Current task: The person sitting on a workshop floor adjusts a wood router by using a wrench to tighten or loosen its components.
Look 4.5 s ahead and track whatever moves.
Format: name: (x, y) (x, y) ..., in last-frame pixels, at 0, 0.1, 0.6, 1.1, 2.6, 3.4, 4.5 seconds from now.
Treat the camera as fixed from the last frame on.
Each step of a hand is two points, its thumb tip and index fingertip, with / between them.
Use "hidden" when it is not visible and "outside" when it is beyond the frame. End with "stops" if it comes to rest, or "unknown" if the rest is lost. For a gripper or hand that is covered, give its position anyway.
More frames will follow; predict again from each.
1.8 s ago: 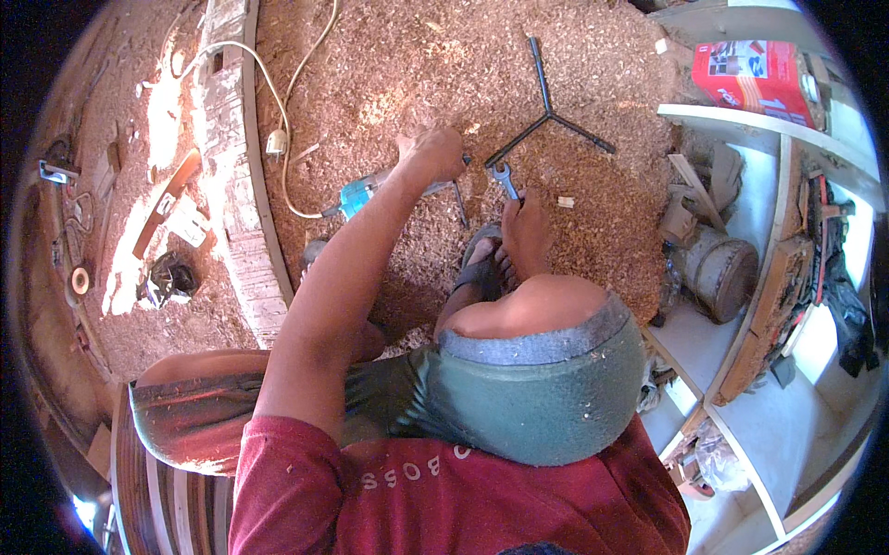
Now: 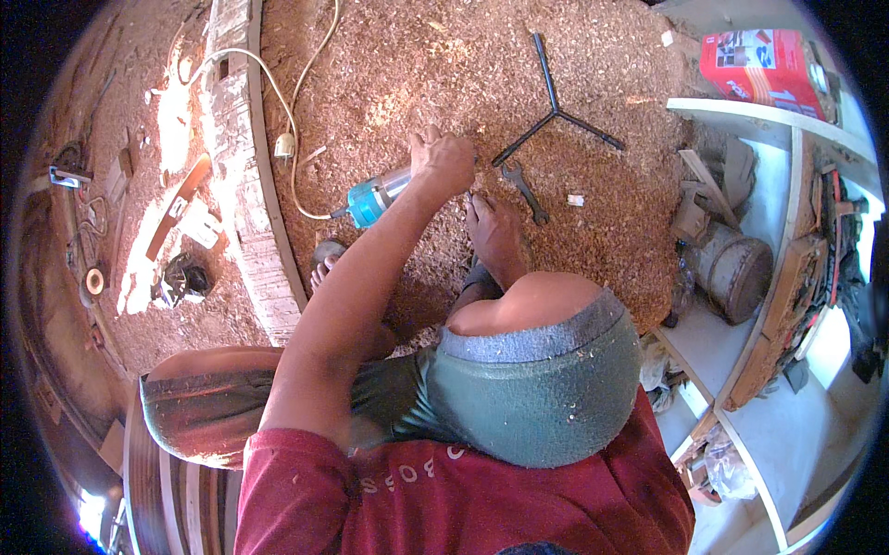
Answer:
teal and silver wood router: (389, 191) (390, 191) (387, 191) (393, 192) (403, 189) (411, 194) (419, 195)
black Y-shaped socket wrench: (557, 111) (557, 111) (557, 111) (557, 111) (557, 111) (557, 111) (514, 34)
left hand: (463, 163)/(457, 155) (461, 160)/(457, 153) (468, 167)/(455, 145) (461, 159)/(458, 149) (457, 181)/(464, 169) (468, 153)/(465, 143) (461, 181)/(470, 171)
right hand: (470, 205)/(476, 202) (470, 207)/(476, 203) (470, 204)/(475, 200) (467, 207)/(472, 203) (516, 200)/(530, 194) (474, 154)/(478, 162) (505, 67)/(526, 50)

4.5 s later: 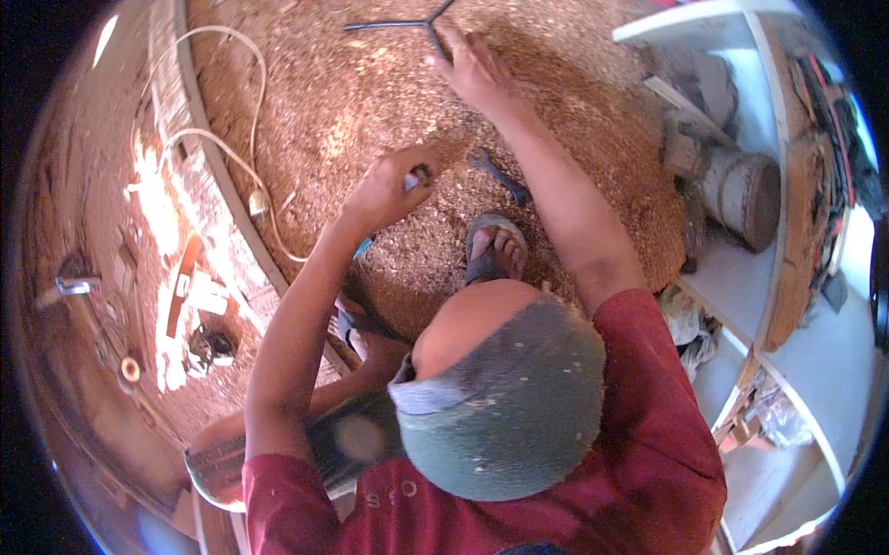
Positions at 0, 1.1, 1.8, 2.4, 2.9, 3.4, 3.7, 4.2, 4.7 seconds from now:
large dark open-end wrench: (500, 176) (480, 204) (387, 253) (460, 182) (481, 189) stops
thin flat double-ended wrench: hidden hidden hidden (489, 102) (417, 124) (378, 140) (360, 141) stops
small router bit with dark head: hidden hidden hidden (479, 129) (473, 134) (521, 127) (558, 123) (824, 229) hidden
left hand: (425, 186)/(430, 173) (414, 182)/(425, 174) (420, 181)/(426, 172) (415, 107)/(420, 96) (308, 121)/(330, 103) (353, 149)/(362, 120) (343, 128)/(344, 105) (369, 115)/(363, 100) (367, 125)/(360, 114)
right hand: (433, 59)/(448, 35) (480, 224)/(481, 223) (399, 238)/(402, 243) (460, 188)/(465, 186) (485, 136)/(488, 122) (489, 145)/(488, 131) (562, 133)/(565, 121) (829, 227)/(837, 217) (814, 207)/(818, 192)

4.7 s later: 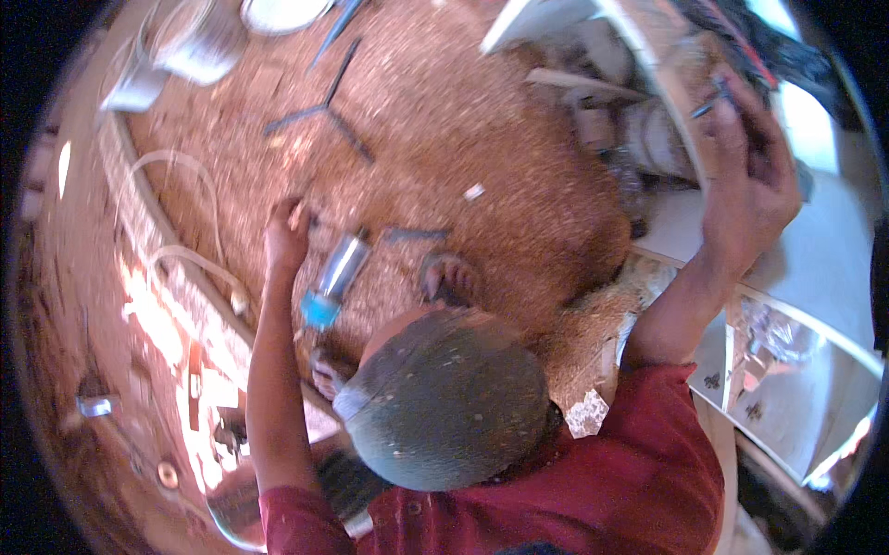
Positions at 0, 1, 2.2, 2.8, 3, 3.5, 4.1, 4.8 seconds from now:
slim straight router bit: (706, 107) (371, 222) stops
left hand: (307, 209)/(299, 200) (374, 247)/(360, 221) stops
right hand: (702, 110)/(704, 92) (369, 217)/(377, 213) (377, 212)/(384, 209) (375, 216)/(381, 211) (373, 221)/(379, 215) (372, 220)/(377, 213) (372, 221)/(377, 216) (384, 220)/(386, 207)

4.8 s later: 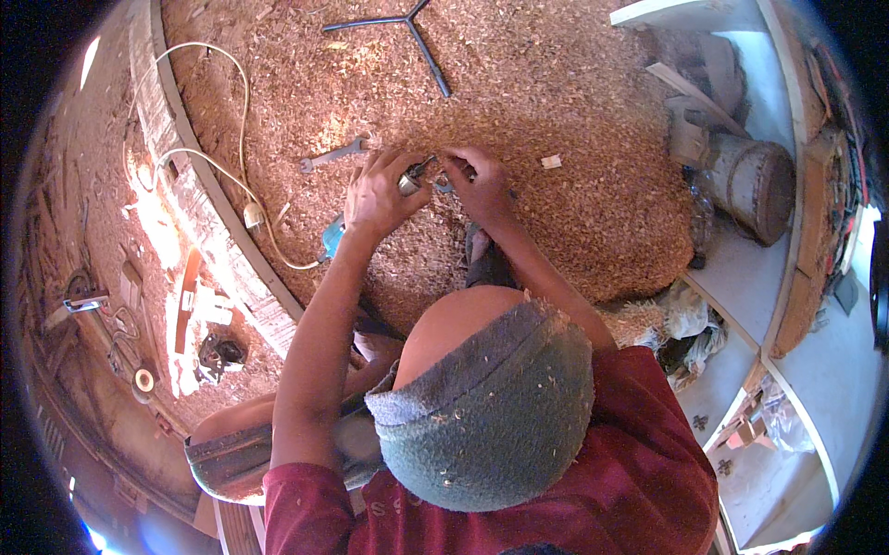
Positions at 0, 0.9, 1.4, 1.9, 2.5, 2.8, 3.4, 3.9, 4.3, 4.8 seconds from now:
thin flat double-ended wrench: (333, 155) (333, 155) (333, 155) (336, 154) (334, 153) (334, 157) (352, 123) (387, 148) stops
left hand: (425, 189)/(418, 156) (423, 190)/(418, 158) (406, 169)/(394, 145) (354, 154)/(352, 141) (331, 159)/(330, 146) (332, 160)/(332, 145) (352, 117)/(349, 113) (385, 132)/(380, 124) (380, 131)/(379, 121) (383, 136)/(364, 119)
right hand: (442, 163)/(447, 148) (426, 160)/(433, 153) (444, 158)/(450, 145) (441, 166)/(442, 151) (455, 164)/(455, 150) (465, 163)/(467, 150) (481, 155)/(484, 144) (469, 163)/(471, 151) (461, 169)/(462, 159) (460, 169)/(461, 158)

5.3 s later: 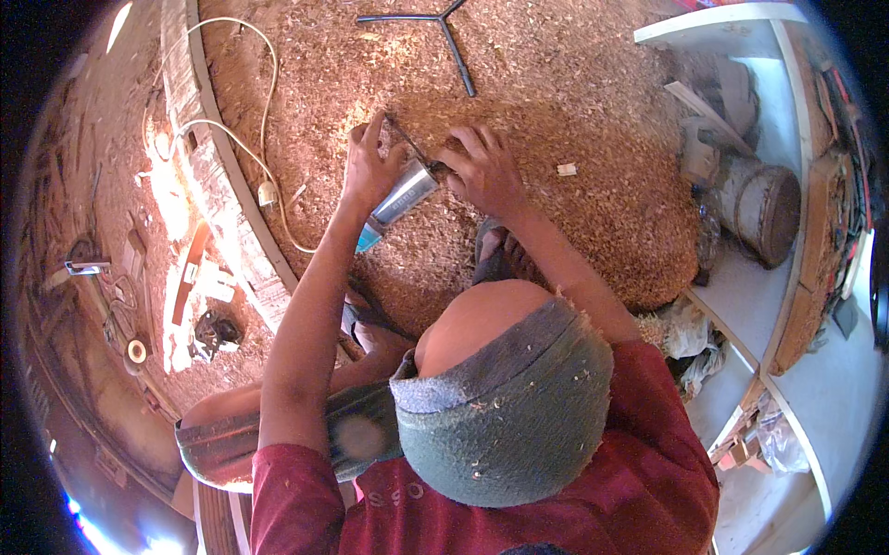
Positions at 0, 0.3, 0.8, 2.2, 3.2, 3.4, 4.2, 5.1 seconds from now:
large dark open-end wrench: hidden hidden hidden hidden (481, 188) (482, 187) (504, 167) (479, 161)
left hand: (404, 147)/(380, 113) (427, 169)/(400, 119) (434, 190)/(412, 130) (432, 189)/(413, 129) (439, 179)/(413, 131) (442, 166)/(412, 128) (446, 167)/(437, 153) (445, 166)/(437, 153)
right hand: (453, 173)/(443, 153) (451, 168)/(444, 152) (448, 169)/(444, 152) (450, 168)/(439, 150) (457, 168)/(454, 134) (461, 170)/(461, 143) (499, 177)/(508, 172) (480, 167)/(481, 164)

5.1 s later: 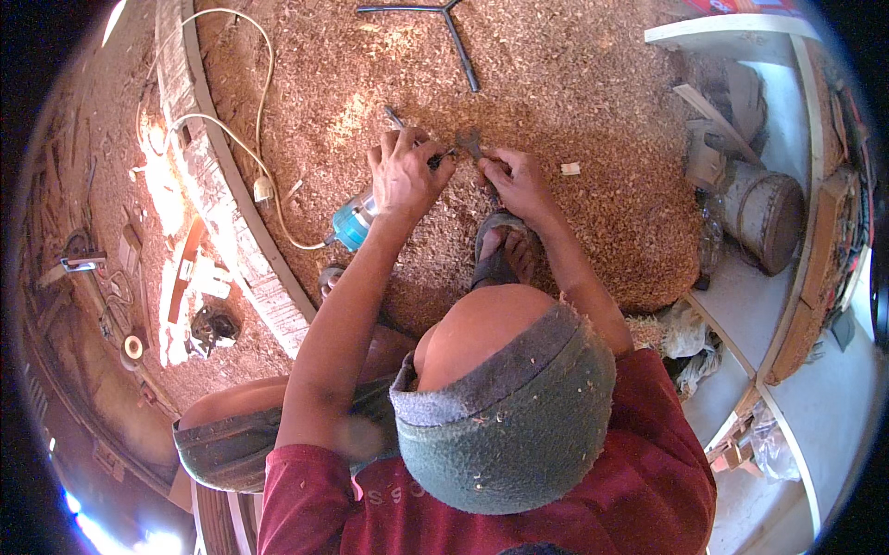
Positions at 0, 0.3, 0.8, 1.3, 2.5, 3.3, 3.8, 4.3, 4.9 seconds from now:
large dark open-end wrench: (481, 157) (490, 156) (495, 158) (494, 163) (447, 166) (425, 124) (427, 124) (428, 106) (438, 140)
left hand: (446, 162)/(437, 149) (445, 169)/(430, 145) (447, 166)/(440, 154) (427, 159)/(413, 124) (434, 187)/(399, 108) (434, 189)/(397, 115) stops
right hand: (481, 163)/(483, 160) (488, 158)/(491, 156) (499, 160)/(496, 168) (497, 167)/(497, 159) (448, 169)/(449, 160) (384, 104)/(403, 93) (397, 105)/(422, 95) (414, 88)/(431, 85) (428, 143)/(434, 127)

